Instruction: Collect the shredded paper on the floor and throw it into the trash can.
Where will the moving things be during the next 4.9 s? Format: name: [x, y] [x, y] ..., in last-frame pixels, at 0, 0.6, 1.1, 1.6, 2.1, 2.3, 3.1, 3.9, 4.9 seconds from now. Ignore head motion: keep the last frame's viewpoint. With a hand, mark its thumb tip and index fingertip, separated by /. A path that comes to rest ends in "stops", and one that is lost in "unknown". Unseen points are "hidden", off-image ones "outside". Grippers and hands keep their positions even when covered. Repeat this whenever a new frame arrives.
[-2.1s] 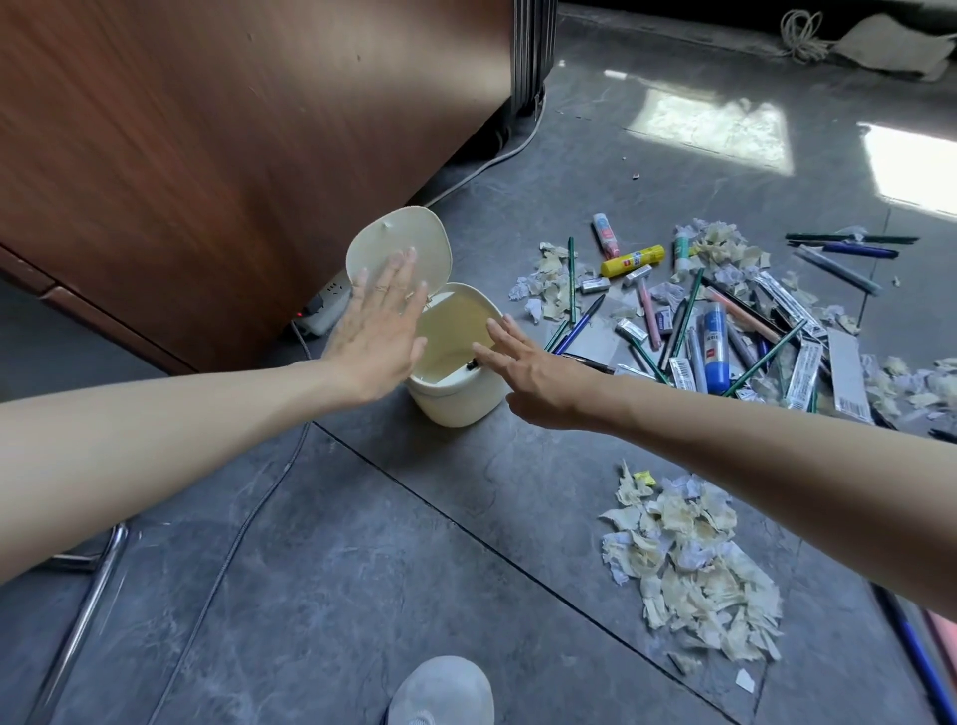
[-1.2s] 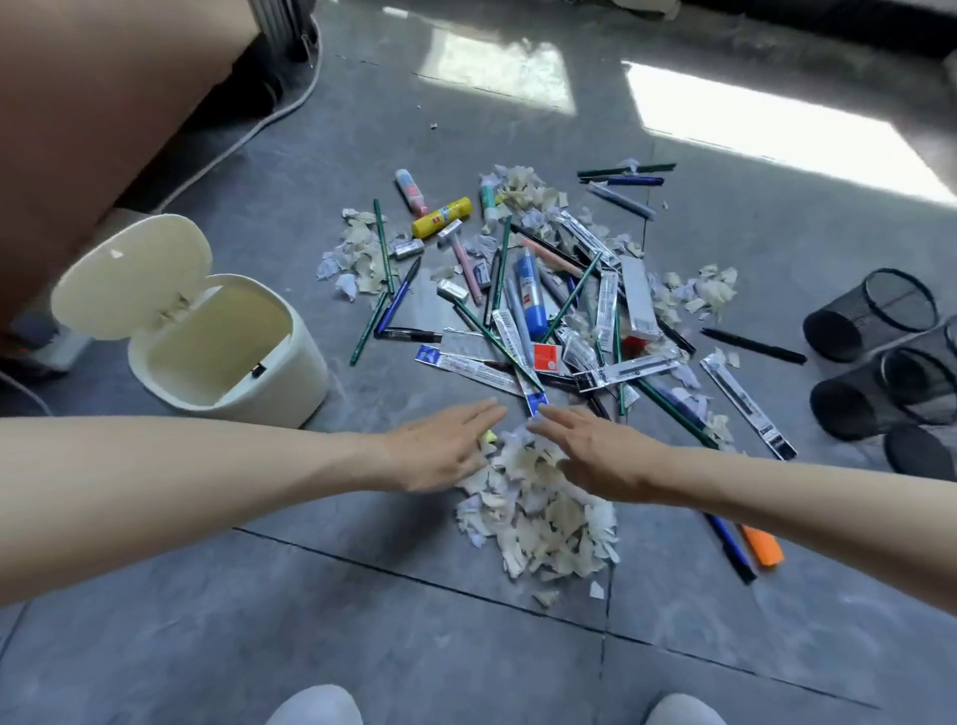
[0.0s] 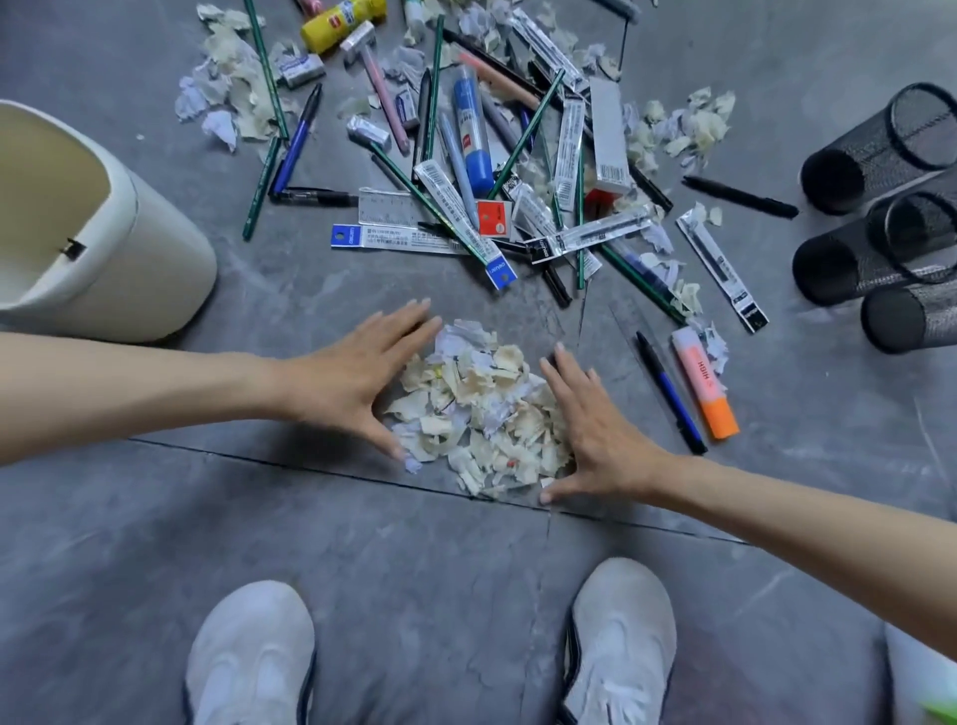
large pile of shredded paper: [478, 407] [478, 392] [479, 320] [313, 172] outside outside [34, 251] stops
small bunch of paper scraps: hidden hidden [551, 433] [551, 433] [551, 433] [551, 433] [551, 433] [551, 433] [522, 450]
left hand: [413, 456]/[443, 313] [470, 402]/[486, 337] [489, 335]/[501, 305] [325, 214]/[340, 183] outside outside [32, 230]/[12, 180] [341, 186]/[371, 171] [503, 435]/[520, 429]
right hand: [526, 501]/[534, 357] [473, 412]/[484, 316] [480, 338]/[467, 276] [318, 190]/[284, 172] outside outside outside [358, 123]/[355, 103] [552, 467]/[535, 452]

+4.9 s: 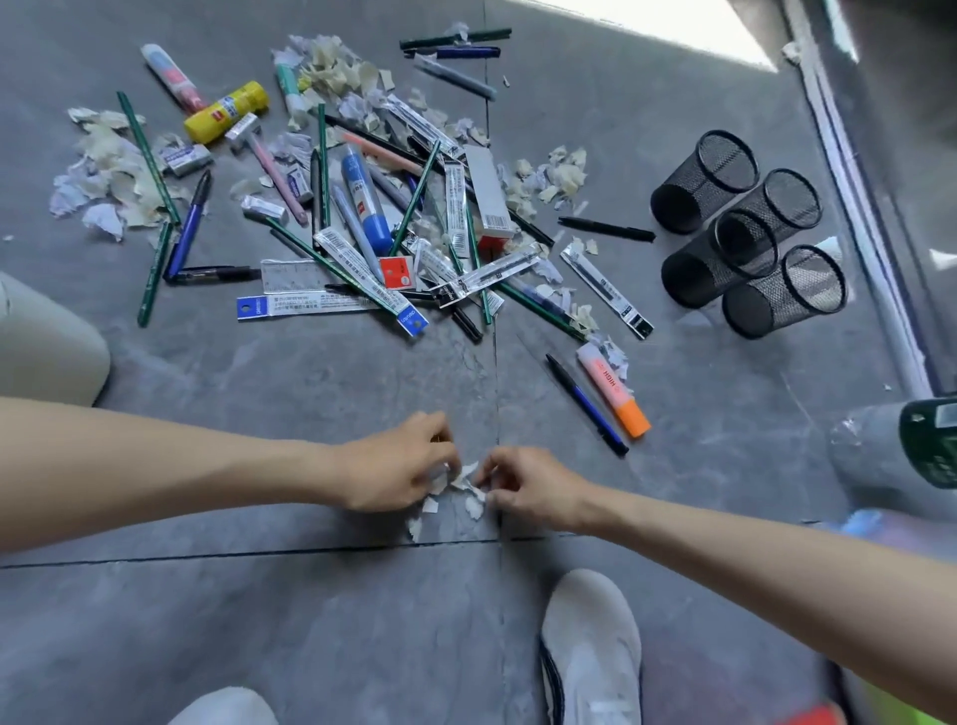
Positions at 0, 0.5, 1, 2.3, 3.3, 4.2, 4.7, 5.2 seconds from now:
small bunch of paper scraps: [461, 486] [453, 505] [451, 489] outside hidden hidden hidden hidden
left hand: [439, 474]/[456, 465] [442, 531]/[476, 427] [446, 483]/[445, 460] outside [280, 425]/[298, 409] [46, 501]/[75, 474] [267, 373]/[287, 370] [480, 363]/[517, 336]
right hand: [493, 496]/[475, 486] [471, 519]/[485, 470] [448, 497]/[467, 453] outside [428, 455]/[425, 437] outside [309, 217]/[267, 179] [573, 398]/[620, 367]

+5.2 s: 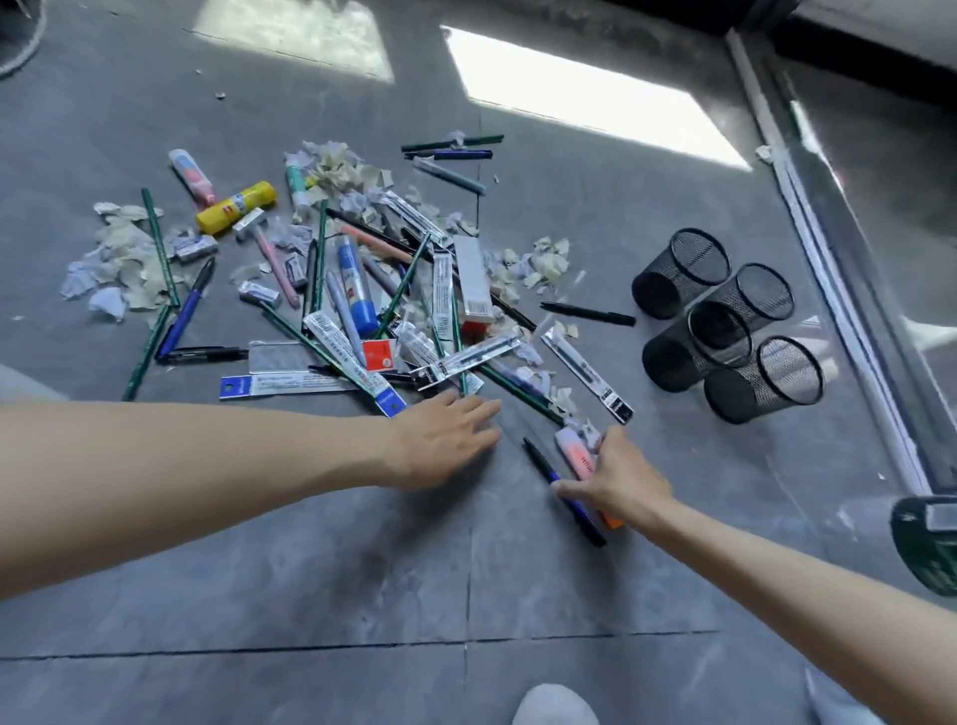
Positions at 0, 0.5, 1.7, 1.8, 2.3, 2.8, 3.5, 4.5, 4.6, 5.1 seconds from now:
handful of white and cream paper shreds: [564, 401] [564, 401] [564, 401] [564, 401] [561, 408] [558, 414] [533, 405] stops
pink and orange highlighter: [585, 471] [544, 488] [518, 500] stops
blue and black pen: [564, 490] [527, 486] [457, 544] stops
green pencil: [523, 395] [523, 395] [517, 427] [508, 436] [451, 460] stops
gel pen with clear cap: hidden hidden hidden hidden [446, 491] [430, 471] [425, 488] stops
black pen: [441, 401] [441, 401] [391, 364] [392, 365] [393, 371] [397, 365] [391, 373] hidden hidden [367, 409]
refill packet with blue end: [353, 363] [353, 363] [331, 364] [331, 364] [322, 367] [322, 367] [322, 367] [305, 364] [303, 365] [292, 352]
refill packet with blue end: [284, 384] [284, 384] [261, 395] [260, 395] [260, 398] [213, 407] stops
refill packet with black end: [467, 359] [467, 359] [382, 398] [373, 405] hidden hidden hidden hidden hidden hidden
white printed refill packet: hidden [422, 349] [408, 356] [406, 356] [409, 363] [413, 368] [404, 376] [398, 381] [397, 384] [335, 394]
green pencil: [307, 341] [307, 341] [302, 354] [304, 358] [275, 357] [275, 357] [275, 357] [275, 357] [275, 357] [233, 346]
green pencil: hidden [463, 354] [454, 349] [450, 354] [439, 366] [439, 364] [437, 377] [399, 363] [400, 363] [342, 344]
clear sleeve with red label: [377, 354] [377, 354] [361, 364] stops
left hand: [458, 445]/[497, 419] [476, 466]/[495, 452] [431, 412]/[452, 414] [418, 424]/[445, 423] [394, 442]/[428, 450] [364, 431]/[408, 412] [363, 424]/[388, 412] [375, 405]/[373, 373] [364, 405]/[370, 370] [337, 386]/[328, 378]
right hand: [551, 485]/[600, 454] [519, 504]/[561, 505] [569, 436]/[579, 439] [574, 430]/[574, 425] [525, 437]/[523, 439] [509, 444]/[481, 398] [473, 466]/[411, 405] [446, 410]/[418, 363] [441, 402]/[417, 357] [405, 409]/[396, 364]

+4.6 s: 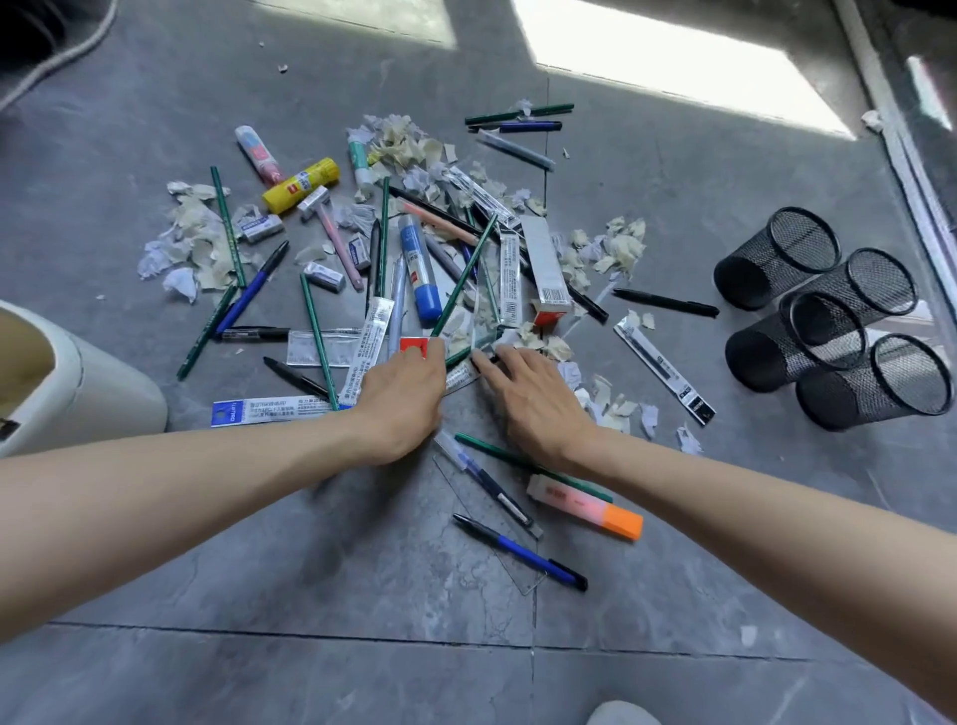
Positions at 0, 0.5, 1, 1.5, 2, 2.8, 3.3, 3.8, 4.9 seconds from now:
handful of white and cream paper shreds: [607, 404] [607, 404] [607, 404] [607, 404] [607, 404] [607, 404] [607, 404] [607, 404] [509, 374]
black pen: hidden [433, 401] [438, 399] [438, 399] [408, 378] hidden hidden [366, 402] [366, 402]
refill packet with blue end: [366, 351] [356, 337] [330, 339] stops
white printed refill packet: [461, 374] [397, 382] [380, 341] [380, 341] [366, 350] [343, 364] [352, 351] hidden [339, 367]
green pencil: [318, 341] [302, 333] [283, 321] stops
green pencil: [464, 351] [405, 330] [438, 340] [441, 334] [418, 330] [431, 307] [439, 292] hidden [376, 352]
blue glue bottle: [419, 271] [419, 271] [419, 271] [419, 271] [419, 271] [410, 265] [406, 259] [406, 242] [396, 256]
left hand: [426, 394]/[433, 358] [400, 373]/[389, 364] [392, 400]/[449, 375] [414, 407]/[406, 397] [398, 377]/[391, 376] [463, 362]/[459, 316] [458, 310]/[444, 312] [411, 305]/[430, 296] [450, 345]/[455, 293]
right hand: [505, 395]/[481, 345] [468, 400]/[459, 352] [491, 423]/[479, 362] [478, 417]/[478, 373] [455, 362]/[456, 300] [462, 335]/[461, 287] [491, 338]/[481, 331] [521, 326]/[505, 329] [506, 361]/[499, 350]

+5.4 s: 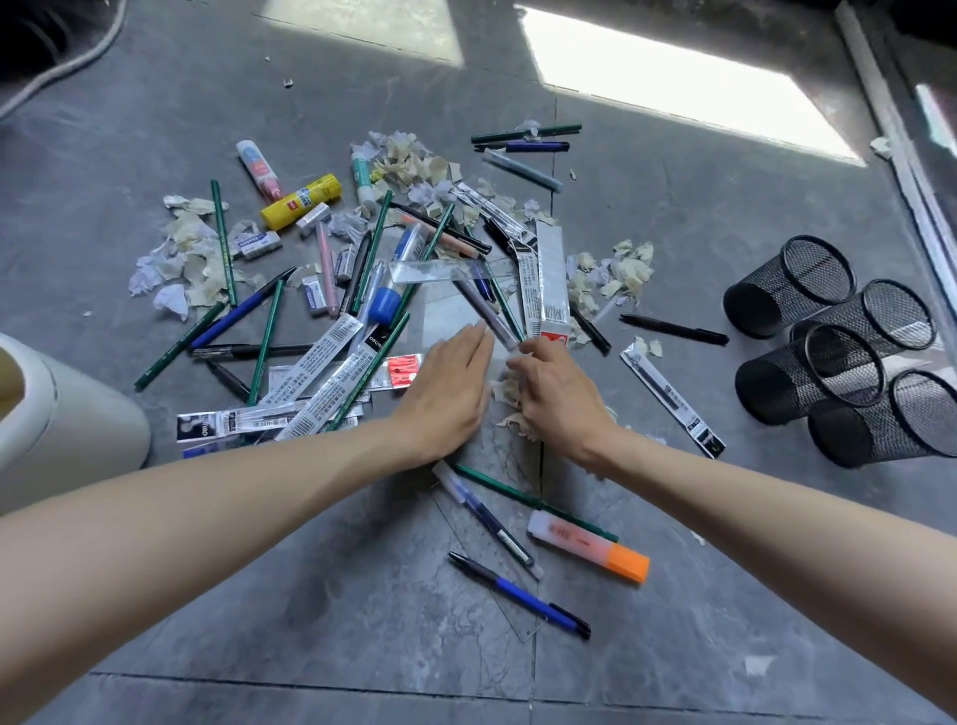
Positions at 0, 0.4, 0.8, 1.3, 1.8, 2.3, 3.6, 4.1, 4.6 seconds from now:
handful of white and cream paper shreds: [511, 401] [549, 418] [574, 438] [631, 473] [607, 462] [634, 449] [682, 434] [577, 384] outside
left hand: [490, 377]/[486, 326] [514, 413]/[507, 358] [566, 417]/[549, 357] [605, 440]/[609, 386] [560, 493]/[593, 385] [577, 506]/[596, 375] [641, 420]/[656, 414] [541, 363]/[547, 370] outside
right hand: [517, 379]/[510, 367] [586, 407]/[574, 364] [597, 445]/[587, 391] [633, 480]/[672, 442] [618, 506]/[635, 411] [608, 501]/[685, 406] [655, 433]/[637, 423] [555, 376]/[535, 363] [53, 370]/outside

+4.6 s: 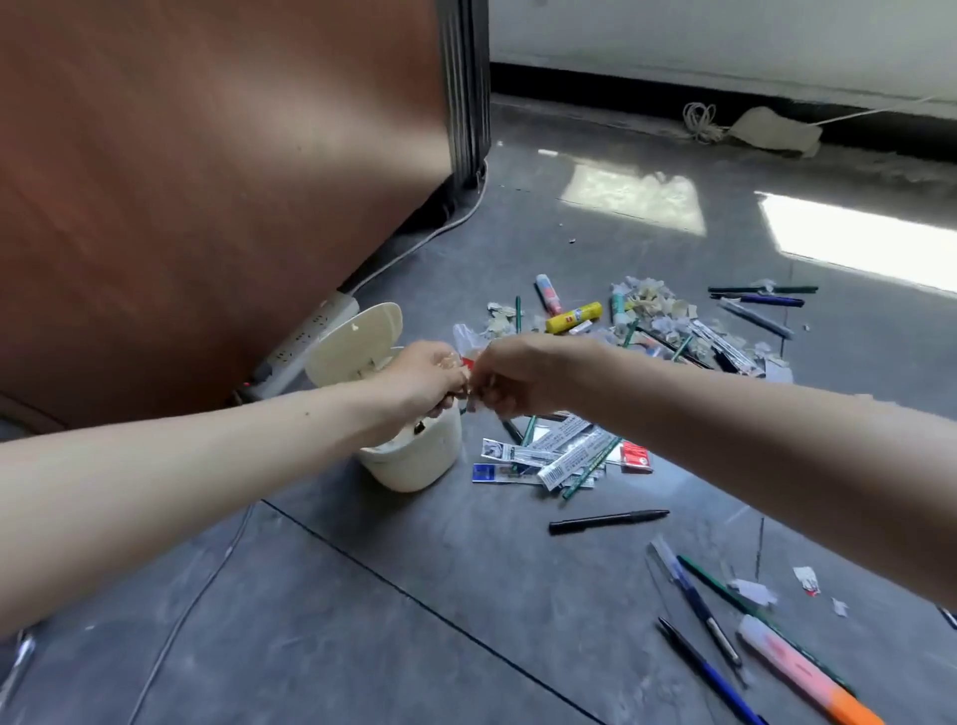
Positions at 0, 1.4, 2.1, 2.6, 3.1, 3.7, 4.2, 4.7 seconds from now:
few white paper scraps: [808, 580] [808, 580] [814, 587] [841, 603] [859, 593] [842, 599] [825, 602] hidden
left hand: [460, 380]/[462, 383] [613, 466]/[622, 468] [728, 594]/[724, 577] [812, 577]/[818, 559] [806, 572]/[818, 566] [666, 511]/[669, 501] [700, 541]/[703, 534] [615, 469]/[625, 474]
right hand: [481, 389]/[474, 385] [697, 520]/[694, 508] [812, 603]/[833, 588] [827, 606]/[848, 622] [853, 612]/[868, 595] [821, 622]/[842, 624] [800, 619]/[823, 620] [651, 482]/[638, 475]

